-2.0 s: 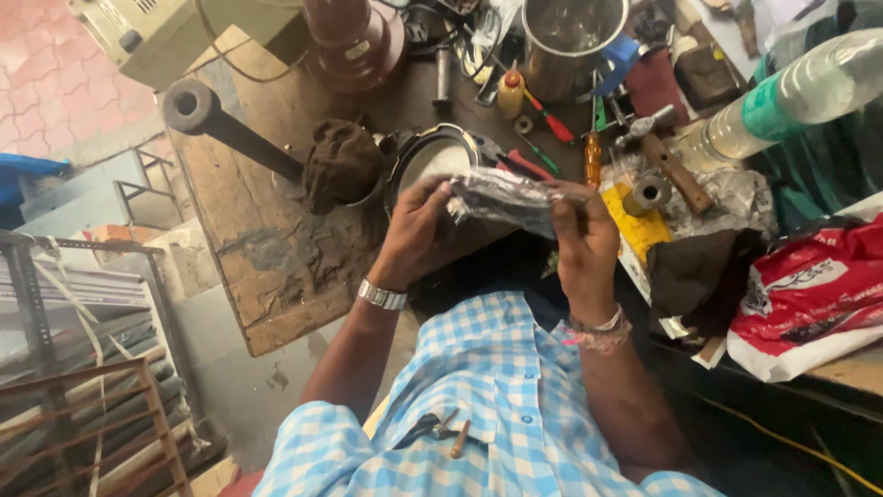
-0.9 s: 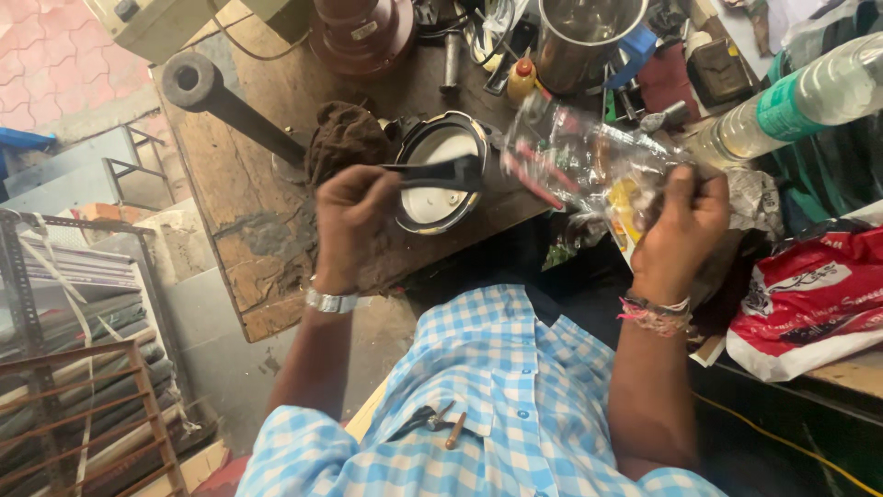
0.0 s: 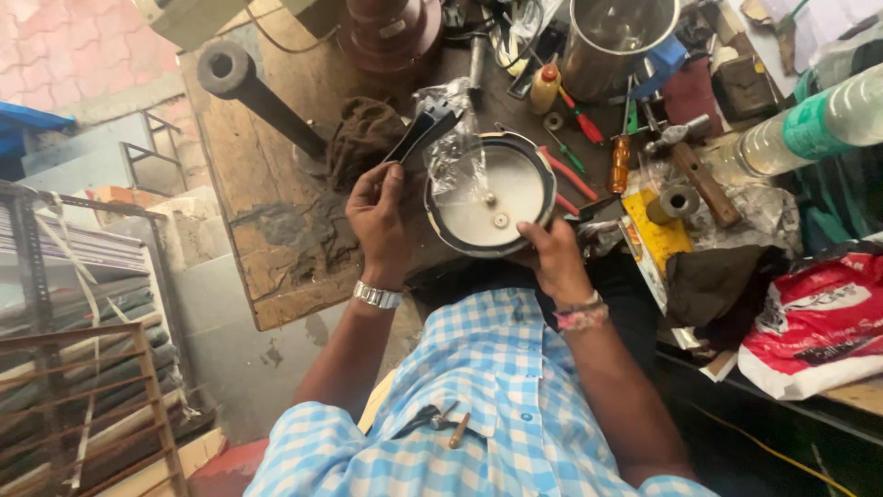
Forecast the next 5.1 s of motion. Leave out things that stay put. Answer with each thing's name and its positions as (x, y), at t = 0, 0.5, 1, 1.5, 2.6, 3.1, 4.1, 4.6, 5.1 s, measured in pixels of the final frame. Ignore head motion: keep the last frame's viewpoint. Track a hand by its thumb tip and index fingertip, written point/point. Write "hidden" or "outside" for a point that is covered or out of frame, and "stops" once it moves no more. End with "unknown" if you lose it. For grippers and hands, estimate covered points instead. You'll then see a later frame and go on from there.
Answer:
clear plastic wrapper: (453, 138) (514, 163) (478, 54) (460, 41) stops
black plastic cooker handle: (418, 137) (501, 110) (449, 15) (448, 124) stops
round pressure cooker lid: (490, 195) (530, 216) (519, 225) (532, 218) (525, 158) (532, 164) stops
orange-handled screwdriver: (620, 155) (620, 155) (620, 155) (620, 155) (623, 124) (697, 83) (619, 71) (621, 54) (575, 58)
left hand: (394, 171)/(396, 164) (468, 128)/(471, 124) (427, 56)/(427, 49) (459, 156)/(447, 140) (509, 160)/(508, 119) (522, 174)/(524, 127) (525, 167)/(523, 125) stops
right hand: (520, 224)/(519, 203) (557, 249)/(550, 233) (547, 259)/(546, 240) (554, 263)/(553, 244) (610, 157)/(637, 126) (719, 106)/(774, 48) (660, 65)/(692, 19) (669, 25)/(692, 6) (607, 41)/(624, 22)

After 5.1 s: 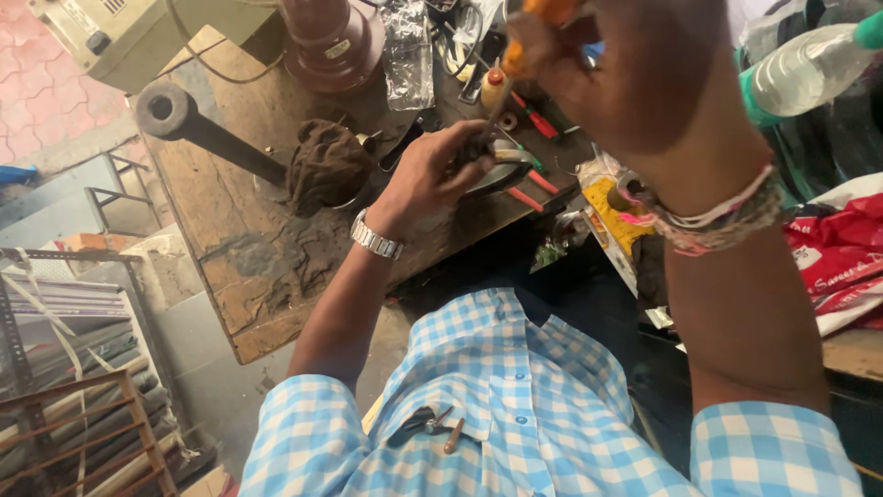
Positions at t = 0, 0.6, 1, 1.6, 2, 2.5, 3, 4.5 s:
round pressure cooker lid: (495, 170) (509, 152) (499, 150) (500, 157) (497, 157) (496, 158) (494, 158) (496, 166)
orange-handled screwdriver: (516, 58) (509, 56) (503, 62) (523, 52) (534, 47) (532, 40) (533, 44) (484, 88)
right hand: (545, 38)/(559, 18) outside outside/(489, 16) (502, 4)/(463, 14) outside outside/(564, 3) outside/(557, 6) outside/(510, 20)

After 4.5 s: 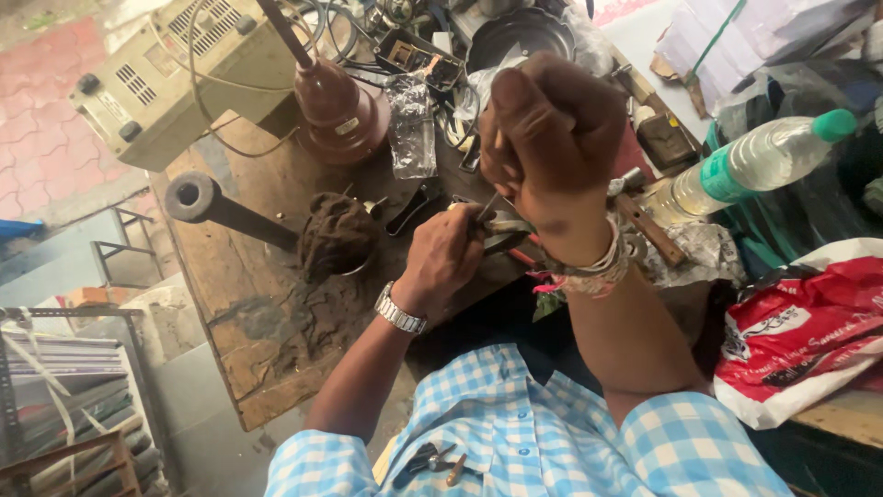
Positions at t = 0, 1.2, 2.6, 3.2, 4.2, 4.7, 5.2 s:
round pressure cooker lid: (498, 236) (484, 239) (478, 231) (490, 232) (490, 236) (490, 236) (476, 232)
orange-handled screwdriver: (497, 196) (483, 207) (476, 152) hidden hidden (455, 206) (468, 201)
right hand: (514, 80)/(516, 141) (520, 98)/(502, 125) (500, 141)/(493, 158) (483, 129)/(471, 160) (483, 155)/(480, 186) (453, 161)/(446, 153) (467, 155)/(471, 171)

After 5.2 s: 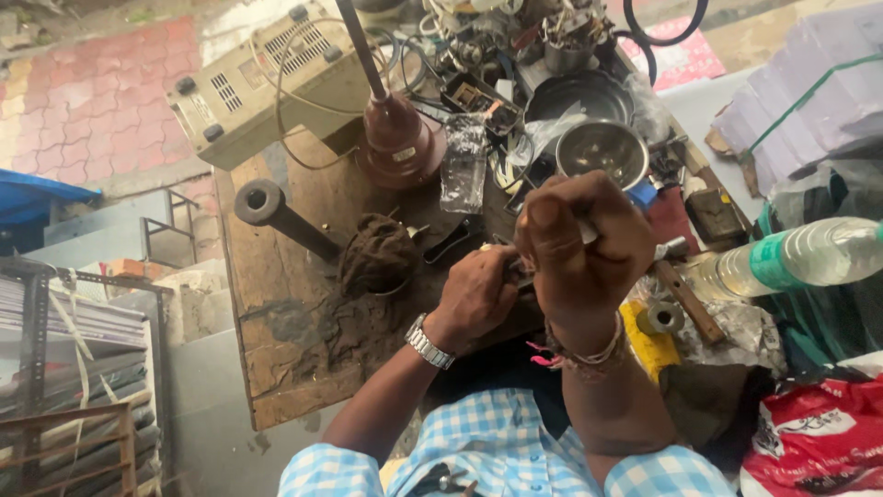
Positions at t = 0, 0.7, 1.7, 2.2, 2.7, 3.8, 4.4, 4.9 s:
orange-handled screwdriver: (537, 249) (556, 245) (685, 287) (618, 247) (565, 231) (570, 201) (548, 270) (557, 265)
left hand: (510, 281)/(516, 250) (510, 268)/(514, 243) (518, 270)/(514, 240) (525, 268)/(524, 238) (525, 268)/(527, 240) (519, 265)/(522, 244) (523, 288)/(525, 253) (521, 294)/(526, 260)
right hand: (546, 207)/(542, 220) (638, 206)/(597, 209) (705, 290)/(745, 285) (710, 207)/(739, 172) (673, 170)/(600, 180) (645, 153)/(576, 157) (605, 215)/(579, 224) (595, 235)/(574, 253)

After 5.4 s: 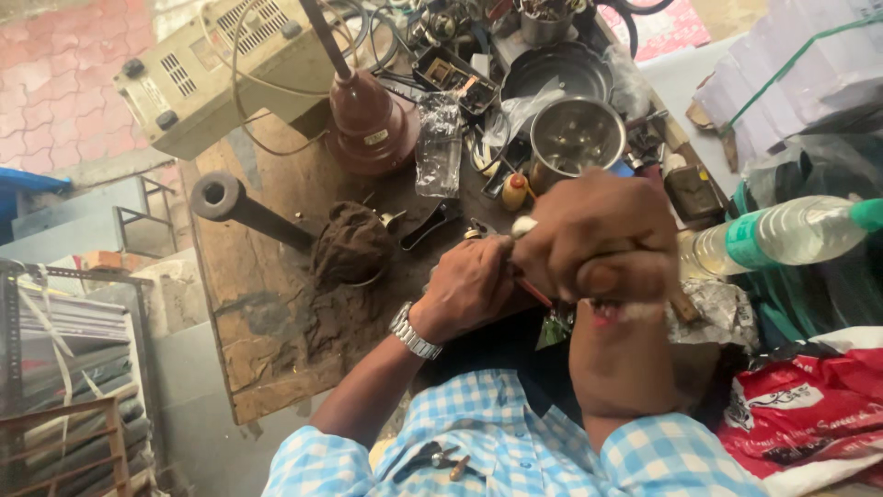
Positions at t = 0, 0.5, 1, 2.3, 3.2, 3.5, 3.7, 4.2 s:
orange-handled screwdriver: (555, 251) (565, 245) (537, 255) (529, 260) (553, 245) (560, 240) (539, 262) (567, 238)
right hand: (605, 273)/(583, 286) (603, 211)/(576, 205) (591, 220)/(572, 248) (609, 226)/(589, 247) (609, 236)/(597, 251) (608, 199)/(580, 199) (604, 215)/(574, 231) (614, 202)/(591, 190)

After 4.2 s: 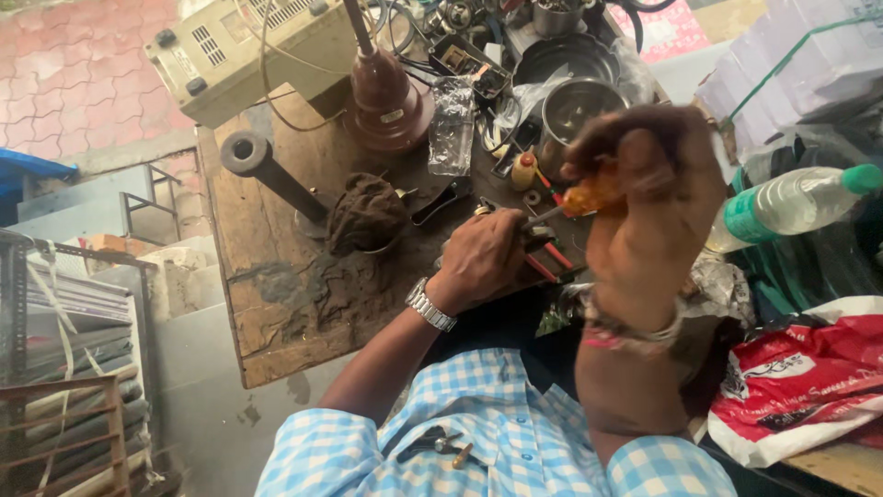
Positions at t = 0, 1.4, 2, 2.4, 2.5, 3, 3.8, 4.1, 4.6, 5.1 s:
orange-handled screwdriver: (582, 199) hidden (535, 215) (580, 200) (550, 209) (576, 198) (583, 183) (586, 178) (559, 149) (555, 176)
left hand: (520, 242)/(522, 219) (520, 240)/(519, 218) (518, 238)/(517, 216) (519, 241)/(520, 218) (519, 243)/(519, 221) (516, 240)/(516, 214) (511, 238)/(511, 222) (511, 236)/(512, 213) (504, 225)/(505, 206) (503, 227)/(504, 206)
right hand: (632, 159)/(608, 153) (619, 192)/(606, 210) (638, 166)/(611, 199) (632, 141)/(610, 137) (592, 154)/(574, 169) (627, 137)/(597, 149) (589, 202)/(562, 199) (624, 117)/(595, 108) (536, 184)/(564, 142) (547, 157)/(557, 114)

